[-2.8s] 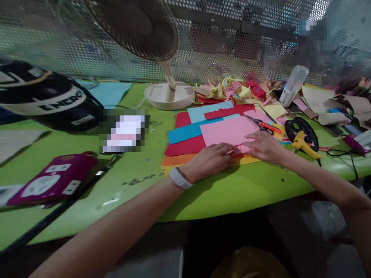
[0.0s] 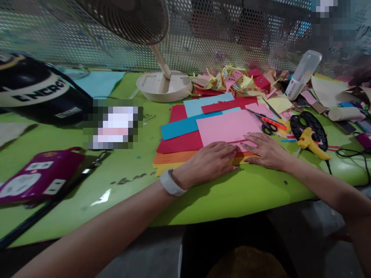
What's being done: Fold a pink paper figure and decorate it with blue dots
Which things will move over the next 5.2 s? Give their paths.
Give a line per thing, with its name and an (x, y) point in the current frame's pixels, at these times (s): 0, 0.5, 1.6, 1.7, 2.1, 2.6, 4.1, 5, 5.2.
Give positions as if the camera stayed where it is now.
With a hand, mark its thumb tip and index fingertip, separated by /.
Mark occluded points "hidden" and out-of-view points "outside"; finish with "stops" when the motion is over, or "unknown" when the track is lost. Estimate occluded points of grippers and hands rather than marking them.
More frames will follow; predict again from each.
folded pink paper figure: (242, 146) (242, 145) (238, 146) (238, 146) (236, 146) (237, 146) (240, 142) (249, 129) (257, 134)
left hand: (237, 168)/(238, 155) (239, 169)/(237, 156) (235, 166)/(236, 156) (233, 167)/(235, 157) (231, 147)/(218, 156) (244, 155)/(229, 160) (238, 143)/(231, 142) (241, 134)/(233, 136) (248, 141)/(240, 139)
right hand: (245, 161)/(240, 147) (246, 164)/(239, 152) (248, 160)/(243, 155) (248, 160)/(243, 155) (247, 160)/(242, 156) (247, 159)/(243, 156) (246, 152)/(242, 146) (256, 132)/(252, 126) (249, 140)/(247, 148)

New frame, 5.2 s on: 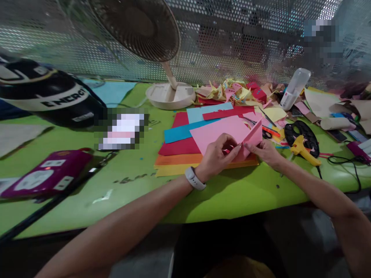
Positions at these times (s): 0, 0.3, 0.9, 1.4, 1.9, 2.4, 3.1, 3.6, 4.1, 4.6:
folded pink paper figure: (251, 140) (246, 151) (246, 152) (246, 154) (244, 151) (244, 149) (247, 148) (248, 154) (247, 156) (244, 156)
left hand: (242, 146)/(235, 144) (243, 147)/(241, 138) (246, 154)/(242, 142) (247, 156)/(243, 146) (246, 155)/(240, 146) (248, 158)/(244, 153) (249, 165)/(246, 167) (249, 170)/(241, 174) (249, 161)/(242, 167) (248, 157)/(241, 164)
right hand: (243, 145)/(242, 153) (242, 151)/(244, 155) (244, 151)/(246, 154) (242, 158)/(241, 152) (244, 154)/(243, 153) (243, 150)/(248, 152) (243, 154)/(245, 151) (243, 153)/(250, 153) (243, 154)/(248, 154) (244, 149)/(250, 151)

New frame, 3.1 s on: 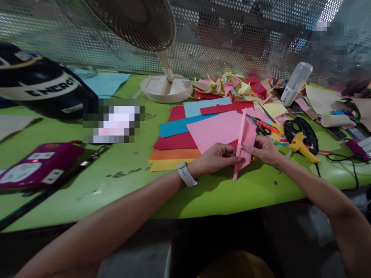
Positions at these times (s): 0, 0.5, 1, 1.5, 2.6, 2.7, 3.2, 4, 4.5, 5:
folded pink paper figure: (245, 144) (246, 150) (245, 152) (242, 152) (236, 149) (237, 149) (241, 149) stops
left hand: (247, 161)/(244, 163) (246, 166)/(238, 170) (247, 157)/(239, 163) (246, 153)/(239, 160) (241, 148)/(235, 155) (242, 147)/(235, 154) (242, 150)/(240, 154) (246, 152)/(229, 158) stops
right hand: (241, 150)/(243, 147) (241, 149)/(248, 149) (241, 150)/(245, 151) (242, 145)/(249, 147) (244, 153)/(241, 148) (244, 151)/(242, 148) (245, 143)/(247, 143) (243, 146)/(245, 147) (242, 146)/(246, 134) (241, 146)/(245, 145)

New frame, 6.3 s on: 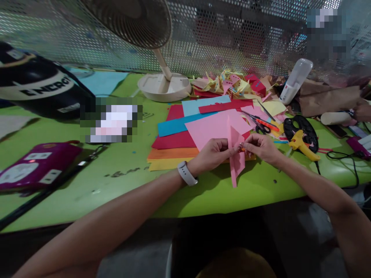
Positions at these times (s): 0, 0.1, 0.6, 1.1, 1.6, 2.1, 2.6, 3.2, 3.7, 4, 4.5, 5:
folded pink paper figure: (237, 150) (236, 150) (236, 150) (239, 148) (240, 148) (238, 149) (240, 148) (238, 143) (238, 142) (238, 142) (238, 144) (236, 145)
right hand: (238, 147)/(244, 147) (238, 147)/(244, 148) (240, 144)/(245, 146) (242, 142)/(247, 144) (242, 146)/(244, 149) (240, 147)/(247, 150) (243, 143)/(250, 148) (240, 148)/(245, 147) (246, 147)/(240, 145) (247, 151)/(239, 149) (247, 154)/(239, 154) (248, 155)/(237, 157)

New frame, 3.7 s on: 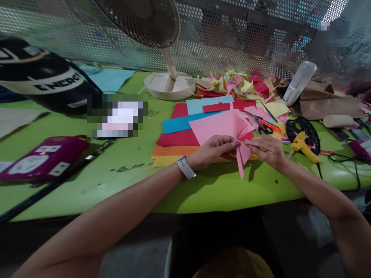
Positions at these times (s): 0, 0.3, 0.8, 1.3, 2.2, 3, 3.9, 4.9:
folded pink paper figure: (241, 141) (241, 142) (240, 144) (239, 145) (239, 145) (240, 146) (237, 147) (240, 155)
left hand: (242, 145)/(238, 151) (242, 146)/(236, 152) (242, 147)/(234, 154) (243, 145)/(234, 155) (244, 148)/(233, 157) (245, 151)/(235, 157) (245, 153)/(235, 158) (247, 162)/(246, 165)
right hand: (248, 147)/(242, 145) (250, 151)/(242, 148) (250, 154)/(241, 154) (250, 155)/(239, 156) (242, 147)/(249, 156) (241, 154)/(248, 157) (244, 154)/(245, 157) (241, 147)/(249, 154)

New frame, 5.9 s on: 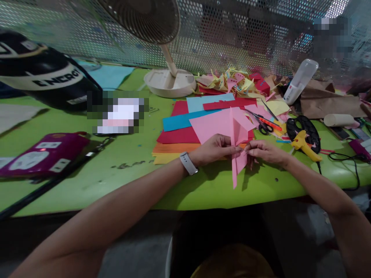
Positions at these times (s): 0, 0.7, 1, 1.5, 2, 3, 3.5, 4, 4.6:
folded pink paper figure: (238, 148) (240, 151) (239, 152) (239, 150) (240, 149) (241, 133) (236, 128) stops
left hand: (246, 153)/(237, 156) (246, 157)/(244, 160) (246, 153)/(246, 154) (244, 152)/(243, 156) (245, 150)/(241, 152) (242, 141)/(239, 146) (243, 142)/(240, 145) (245, 145)/(246, 144) (244, 146)/(246, 144)
right hand: (245, 154)/(244, 155) (245, 147)/(248, 149) (243, 145)/(250, 152) (245, 151)/(249, 154) (246, 146)/(251, 149) (244, 153)/(238, 153) (244, 145)/(243, 149) (245, 144)/(248, 149) (244, 144)/(248, 148)

